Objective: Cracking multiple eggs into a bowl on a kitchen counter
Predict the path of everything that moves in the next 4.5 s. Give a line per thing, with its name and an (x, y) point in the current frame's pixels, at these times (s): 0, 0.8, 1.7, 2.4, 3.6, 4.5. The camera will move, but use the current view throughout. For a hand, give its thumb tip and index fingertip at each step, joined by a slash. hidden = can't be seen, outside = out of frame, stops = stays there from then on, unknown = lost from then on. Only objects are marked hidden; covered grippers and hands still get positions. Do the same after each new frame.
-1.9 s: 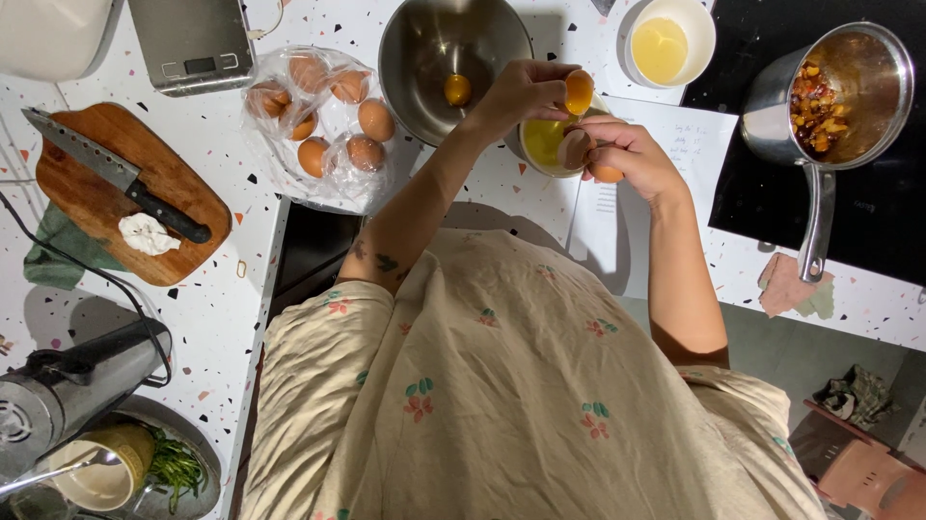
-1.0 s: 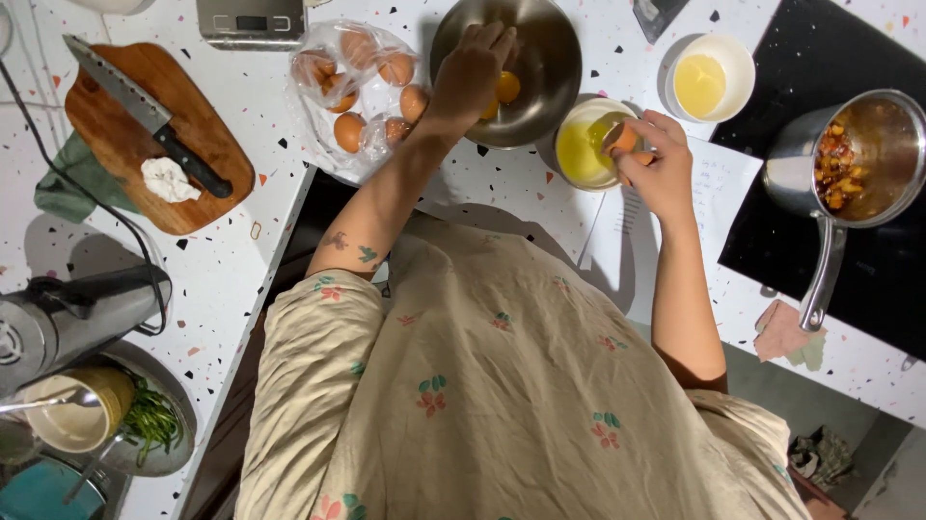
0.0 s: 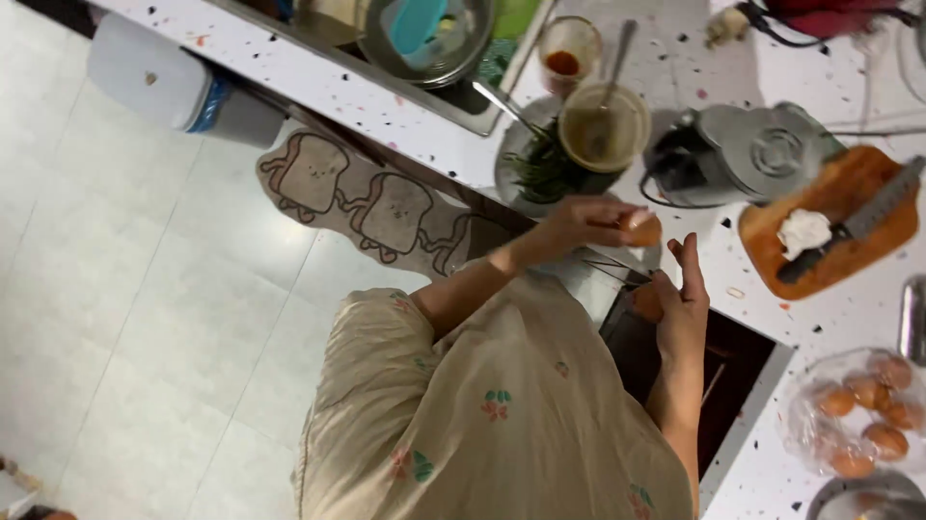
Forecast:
whole brown egg: (648, 300) (671, 326) outside outside outside outside
brown egg: (835, 400) (835, 400) (836, 357) outside outside outside
left hand: (631, 240)/(636, 207) outside (788, 371)/(809, 372) outside outside outside
right hand: (665, 272)/(693, 240) (707, 311)/(698, 289) outside outside outside outside

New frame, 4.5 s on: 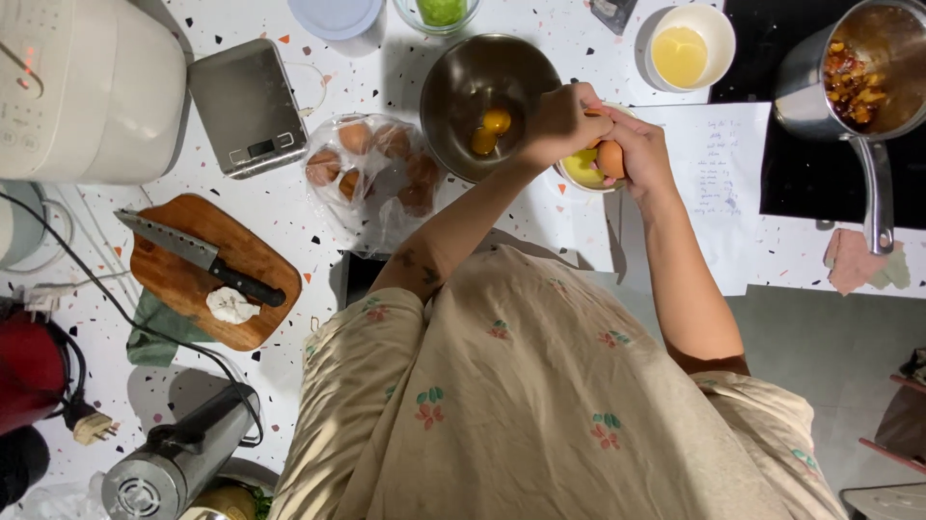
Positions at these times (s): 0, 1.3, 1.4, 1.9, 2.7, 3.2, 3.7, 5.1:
whole brown egg: (611, 159) (648, 165) (647, 164) (647, 163) (654, 157) (651, 163) (693, 150) (648, 163)
brown egg: (592, 114) (635, 119) (634, 120) (629, 121) (634, 118) (630, 125) (620, 125) (637, 120)
left hand: (602, 124)/(599, 119) (631, 89)/(633, 94) (630, 83)/(627, 95) (599, 110)/(595, 86) (608, 136)/(611, 102) (608, 143)/(605, 109) (605, 144)/(610, 105) (618, 145)/(616, 107)
right hand: (598, 131)/(588, 112) (650, 138)/(643, 105) (649, 138)/(641, 104) (648, 137)/(639, 104) (659, 130)/(657, 93) (657, 142)/(658, 92) (681, 141)/(689, 89) (653, 136)/(670, 90)

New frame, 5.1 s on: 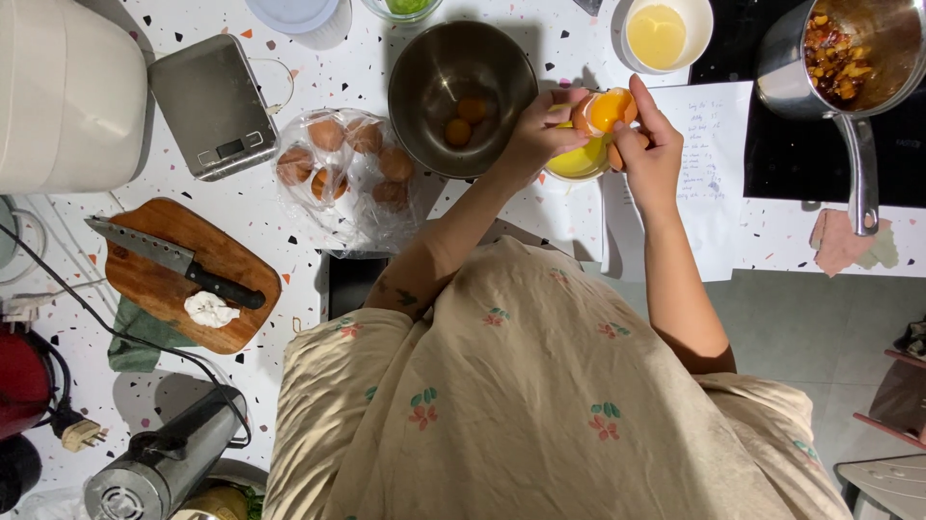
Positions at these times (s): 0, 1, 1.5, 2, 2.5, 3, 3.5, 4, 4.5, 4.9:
whole brown egg: (616, 155) (605, 163) (611, 161) (596, 129) (455, 272) (322, 407) outside (325, 467) (465, 324) (577, 271)
brown egg: (603, 111) (592, 114) (599, 117) (577, 85) (445, 249) (279, 402) outside hidden hidden hidden
left hand: (586, 137)/(583, 98) (567, 127)/(587, 93) (570, 106)/(562, 81) (506, 206)/(501, 166) (443, 272)/(429, 246) (304, 417)/(277, 396) outside outside (294, 314)/(281, 309) (335, 184)/(330, 176)
right hand: (621, 127)/(635, 79) (608, 130)/(622, 93) (615, 127)/(622, 93) (591, 93)/(592, 50) (490, 88)/(464, 44) (293, 402)/(248, 392) outside (289, 461)/(282, 455) (456, 308)/(436, 300) (582, 254)/(562, 240)

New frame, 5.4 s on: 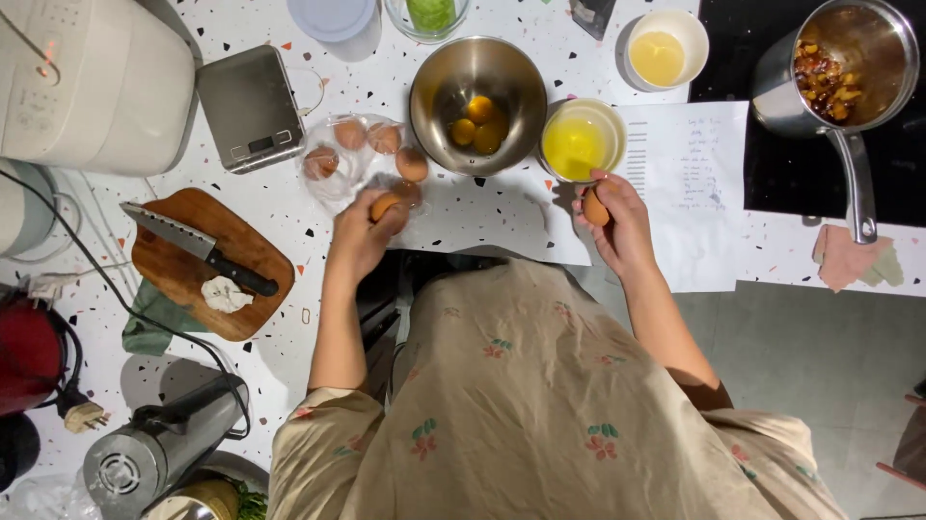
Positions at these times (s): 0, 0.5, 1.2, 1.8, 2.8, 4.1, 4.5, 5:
whole brown egg: (596, 207) (603, 131) (619, 131) (605, 171) (601, 175) (605, 159) stops
brown egg: (386, 208) (462, 180) (564, 143) (580, 142) (578, 139) (587, 126) (588, 124) (592, 118)
left hand: (404, 210)/(393, 197) (588, 96)/(592, 125) (579, 121)/(576, 125) (589, 116)/(572, 114) (581, 151)/(581, 129) (600, 141)/(595, 123) (592, 137)/(592, 122) (589, 127)/(592, 104)
right hand: (599, 187)/(593, 174) (597, 125)/(606, 95) (617, 142)/(615, 97) (589, 144)/(583, 127) (585, 150)/(578, 139) (584, 135)/(586, 139) (586, 127)/(587, 131) (593, 127)/(588, 116)

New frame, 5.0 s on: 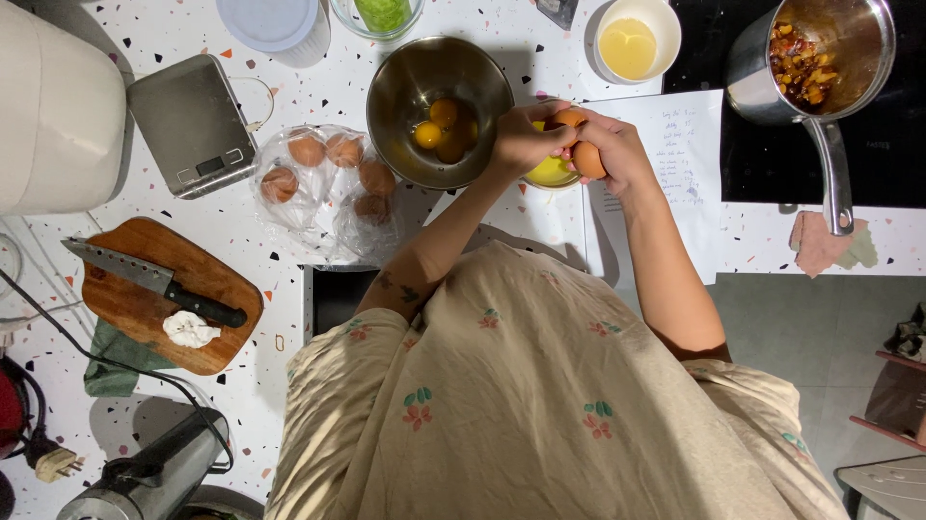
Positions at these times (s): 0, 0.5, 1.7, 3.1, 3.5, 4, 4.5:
whole brown egg: (589, 159) (596, 161) (602, 165) (610, 163) (609, 161) (620, 153) (610, 168)
brown egg: (569, 118) (570, 128) (570, 120) (587, 123) (577, 124) (566, 117) (576, 119)
left hand: (567, 129)/(568, 103) (565, 125)/(566, 107) (552, 109)/(568, 92) (550, 120)/(540, 70) (564, 109)/(574, 106) (553, 111)/(572, 102) (555, 112)/(566, 84)
right hand: (571, 129)/(564, 115) (577, 136)/(572, 119) (590, 136)/(574, 125) (602, 137)/(580, 108) (593, 133)/(579, 102) (624, 125)/(639, 69) (603, 137)/(596, 105)

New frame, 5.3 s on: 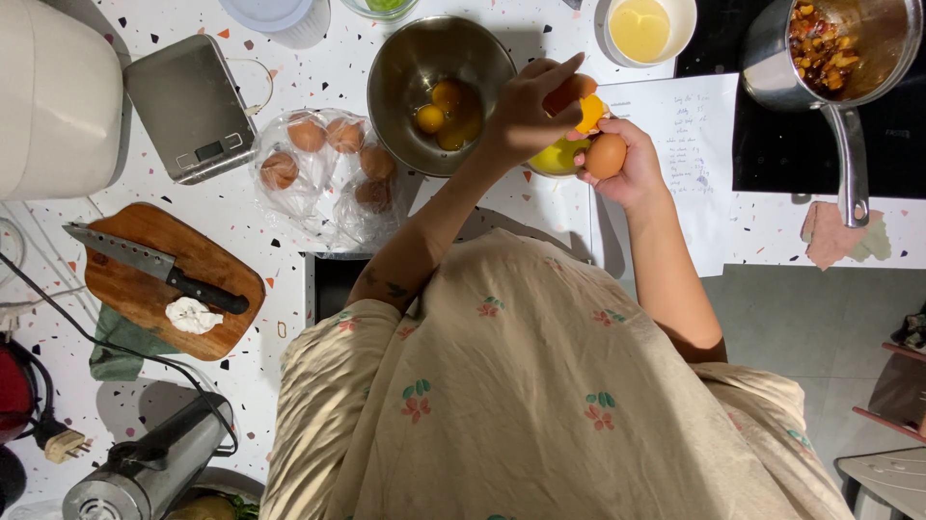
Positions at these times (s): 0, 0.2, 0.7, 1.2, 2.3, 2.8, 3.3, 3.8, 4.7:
whole brown egg: (606, 155) (610, 154) (619, 148) (625, 147) (546, 165) (380, 299) outside (316, 487) (519, 279)
brown egg: (580, 105) (589, 110) (588, 106) (567, 102) (505, 130) (326, 300) outside hidden hidden
left hand: (574, 107)/(579, 54) (559, 88)/(561, 51) (563, 93)/(577, 87) (550, 97)/(567, 98) (474, 164)/(466, 115) (308, 337)/(304, 297) outside outside (358, 199)/(356, 194)
right hand: (598, 126)/(595, 126) (603, 127)/(594, 121) (609, 113)/(593, 85) (623, 109)/(630, 64) (525, 136)/(507, 105) (333, 289)/(353, 289) outside (274, 491)/(273, 481) (507, 250)/(484, 251)

